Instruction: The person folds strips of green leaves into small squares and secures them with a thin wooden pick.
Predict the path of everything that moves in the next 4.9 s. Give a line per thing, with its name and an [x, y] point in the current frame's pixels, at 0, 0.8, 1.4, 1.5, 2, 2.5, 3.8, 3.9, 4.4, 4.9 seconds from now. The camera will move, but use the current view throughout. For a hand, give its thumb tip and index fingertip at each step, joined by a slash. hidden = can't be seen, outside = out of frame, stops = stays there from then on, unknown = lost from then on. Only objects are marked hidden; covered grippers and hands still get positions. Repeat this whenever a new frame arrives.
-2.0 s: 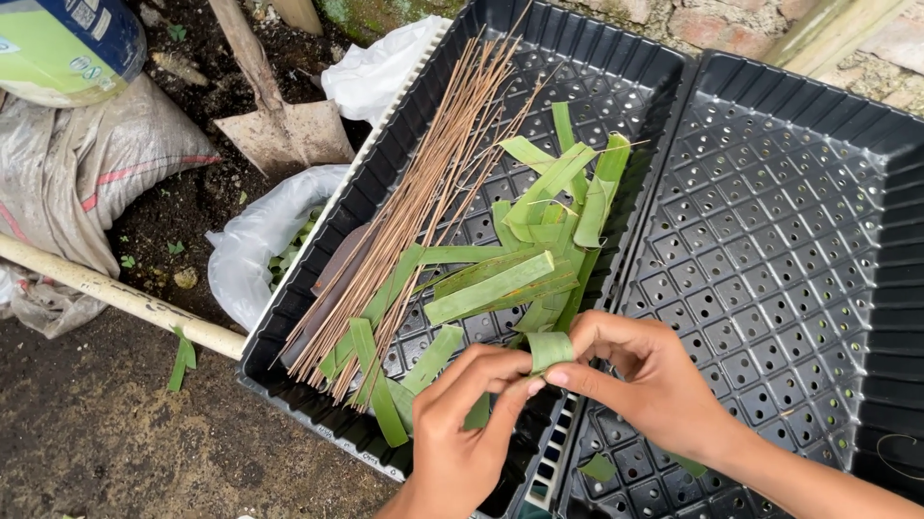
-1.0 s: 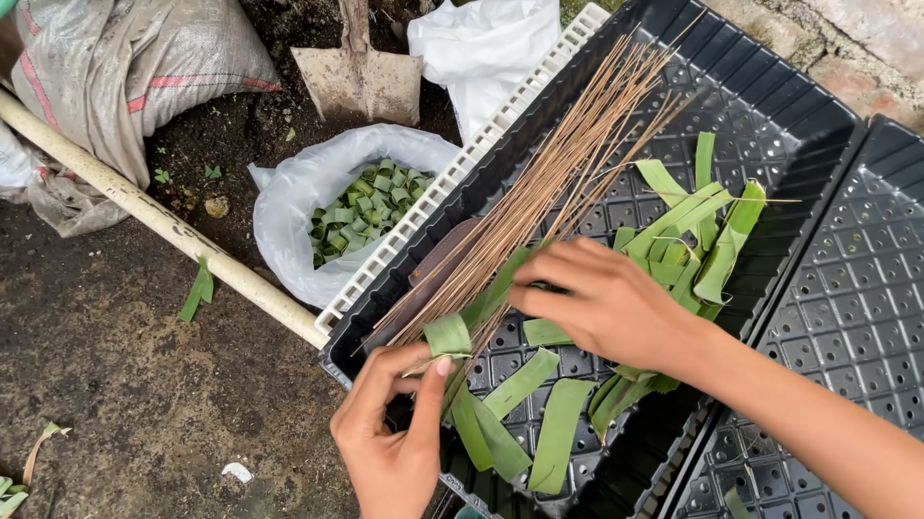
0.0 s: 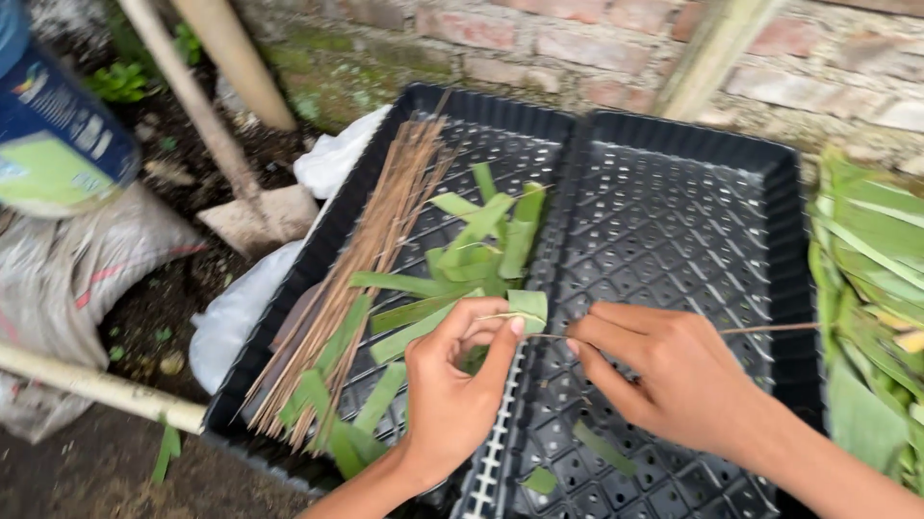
rolled green leaf strip: [527, 310] [713, 314] [711, 298] [709, 299] [712, 302] [704, 323] [692, 338] [693, 344] [703, 339] [713, 337]
thin wooden pick: [679, 333] [895, 408] [871, 400] [866, 399] [858, 401] [858, 411] [848, 443] [846, 447] [851, 452] [861, 442]
left hand: [518, 326]/[514, 316] [704, 320]/[705, 309] [707, 324]/[706, 313] [704, 326]/[703, 316] [702, 325]/[710, 309] [690, 325]/[696, 325] [679, 343]/[697, 342] [683, 349]/[700, 346] [697, 349]/[706, 347] [703, 348]/[712, 351]
right hand: [579, 344]/[574, 348] [737, 342]/[734, 349] [726, 332]/[723, 347] [723, 333]/[719, 349] [718, 338]/[709, 339] [720, 342]/[711, 349] [714, 355]/[705, 367] [711, 357]/[706, 373] [719, 357]/[710, 366] [723, 357]/[714, 373]

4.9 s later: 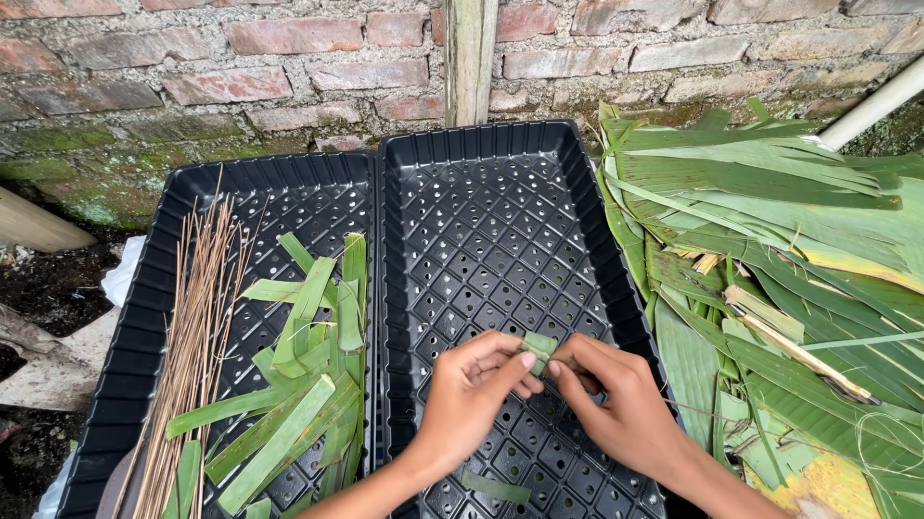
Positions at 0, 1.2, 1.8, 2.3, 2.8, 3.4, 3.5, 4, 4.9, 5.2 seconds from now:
rolled green leaf strip: [539, 350] [459, 298] [453, 292] stops
thin wooden pick: [676, 405] [644, 373] hidden hidden hidden hidden hidden hidden hidden hidden
green leaf strip: [245, 443] [245, 443] [245, 443] [245, 443] [245, 443] [232, 446] [231, 455] [247, 477] [521, 386] [521, 376]
left hand: [534, 364]/[544, 363] [453, 315]/[460, 306] [318, 414]/[328, 387] outside/[226, 478] outside/[202, 488] outside/[195, 502] outside/[164, 510] [249, 493]/[273, 473] [522, 370]/[526, 377] [521, 354]/[531, 356]
right hand: [553, 366]/[552, 383] [522, 356]/[522, 359] [436, 391]/[436, 378] [315, 434]/[295, 405] [321, 436]/[293, 420] [220, 470]/[215, 470] [206, 478]/[198, 477] [234, 442]/[227, 413] [554, 381]/[535, 359] [546, 352]/[530, 315]

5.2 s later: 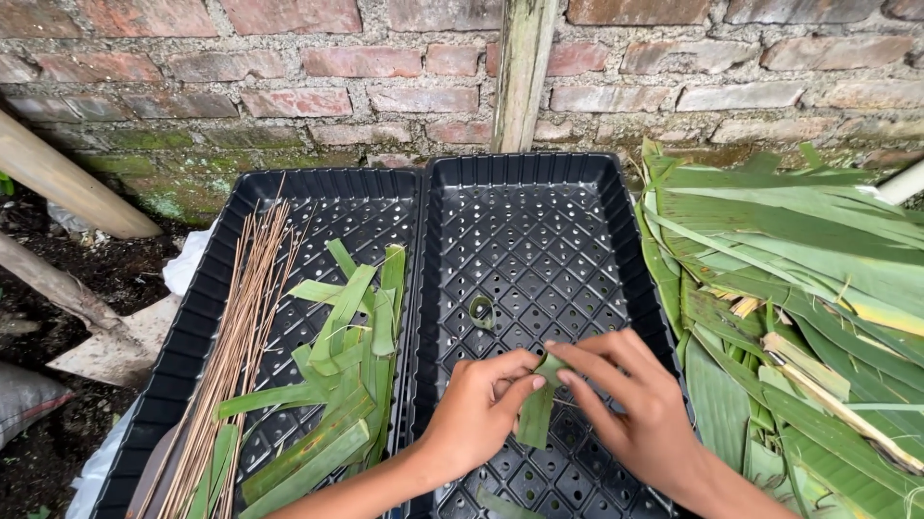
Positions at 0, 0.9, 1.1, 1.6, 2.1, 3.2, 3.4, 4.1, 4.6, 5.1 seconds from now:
green leaf strip: [539, 401] [544, 407] [547, 386] [555, 385] [558, 384] [574, 378] [569, 375] [541, 365] [522, 340] [529, 350]
left hand: [540, 380]/[550, 383] [530, 391]/[552, 364] [534, 374]/[558, 357] [541, 380]/[561, 351] [540, 384]/[563, 351] [568, 405]/[573, 378] [564, 396]/[571, 378] [536, 376]/[543, 368] [523, 350]/[524, 348] [531, 364]/[527, 362]
right hand: [564, 379]/[552, 342] [553, 398]/[548, 370] [554, 410]/[547, 383] [559, 431]/[553, 389] [564, 414]/[568, 405] [569, 401]/[591, 406] [568, 396]/[582, 400] [549, 399]/[561, 383] [567, 387]/[560, 385] [554, 369]/[550, 378]

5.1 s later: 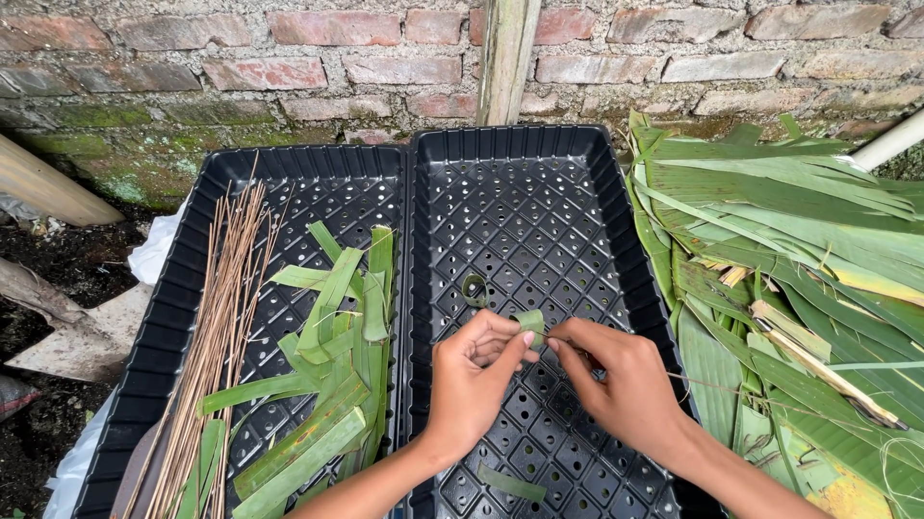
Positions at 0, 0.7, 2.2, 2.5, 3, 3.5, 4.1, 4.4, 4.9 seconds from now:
thin wooden pick: [676, 376] [673, 387] [673, 386] [672, 387] [663, 378] [668, 379] [678, 384] [655, 380] [619, 375]
left hand: [532, 340]/[528, 339] [542, 354]/[541, 361] [525, 331]/[541, 339] [527, 334]/[543, 342] [532, 340]/[544, 327] [541, 348]/[545, 343] [524, 329]/[534, 336] stops
right hand: [555, 345]/[550, 353] [554, 349]/[565, 370] [555, 345]/[560, 361] [553, 346]/[560, 365] [552, 341]/[557, 356] [555, 343]/[555, 357] [555, 347]/[560, 354] [546, 348]/[551, 345] [565, 344]/[567, 355]

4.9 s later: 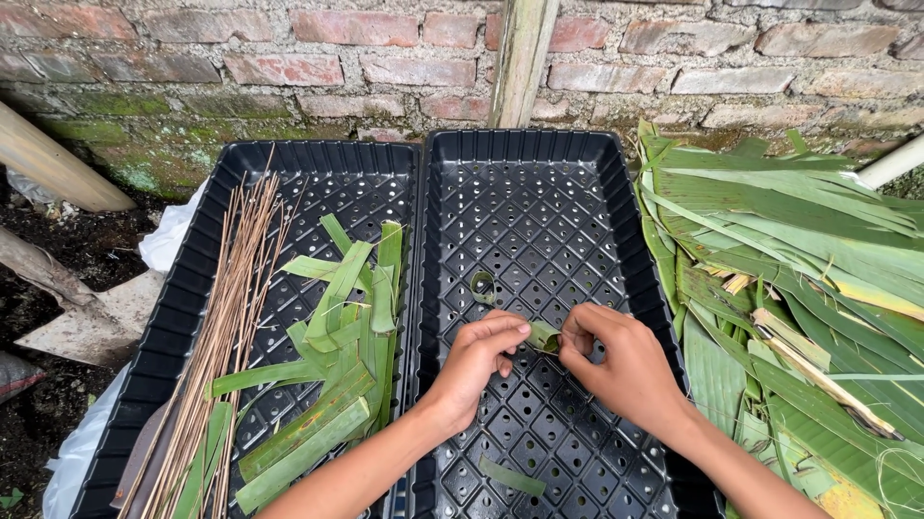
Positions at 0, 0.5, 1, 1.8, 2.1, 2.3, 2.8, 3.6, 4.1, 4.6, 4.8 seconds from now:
thin wooden pick: [614, 372] [578, 365] stops
green leaf strip: [544, 337] [518, 306] [501, 292] stops
pale green leaf strip: [303, 454] [303, 454] [303, 454] [243, 438] [220, 432] [215, 438] [225, 419] [508, 277] [507, 303] stops
left hand: [527, 333]/[537, 335] [447, 334]/[461, 325] [308, 445]/[317, 412] [231, 485]/[239, 475] [210, 482]/[218, 479] [196, 476]/[203, 469] [194, 400]/[196, 392] [512, 296]/[512, 307] [509, 284]/[526, 286] [510, 301]/[517, 284] [508, 302]/[520, 292]
right hand: [570, 343]/[572, 353] [536, 309]/[554, 322] [483, 271]/[505, 290] [287, 420]/[294, 426] [291, 386]/[276, 390] [301, 381]/[278, 389] [331, 404]/[333, 406] [554, 272]/[553, 245] [529, 296]/[514, 278] [536, 291]/[508, 277] [535, 281]/[518, 253]

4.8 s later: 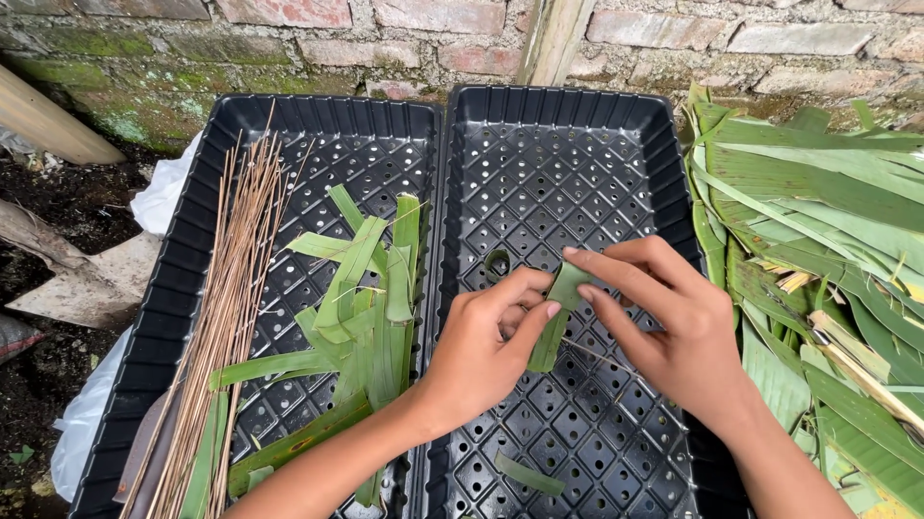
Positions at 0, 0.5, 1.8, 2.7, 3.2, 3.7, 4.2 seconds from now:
thin wooden pick: [614, 363] hidden hidden hidden [709, 389] [708, 388] [703, 395]
pale green leaf strip: [557, 313] [557, 325] [591, 301] [561, 302] stops
left hand: [553, 308]/[567, 297] [542, 300]/[566, 284] [570, 326]/[579, 297] [551, 305]/[557, 298] [555, 309]/[557, 303] [560, 318]/[557, 308] [560, 331]/[565, 309]
right hand: [589, 290]/[572, 256] [572, 325]/[565, 302] [584, 320]/[601, 327] [578, 338]/[583, 348] [587, 327]/[569, 328] [586, 329]/[590, 335] [577, 332]/[584, 350]

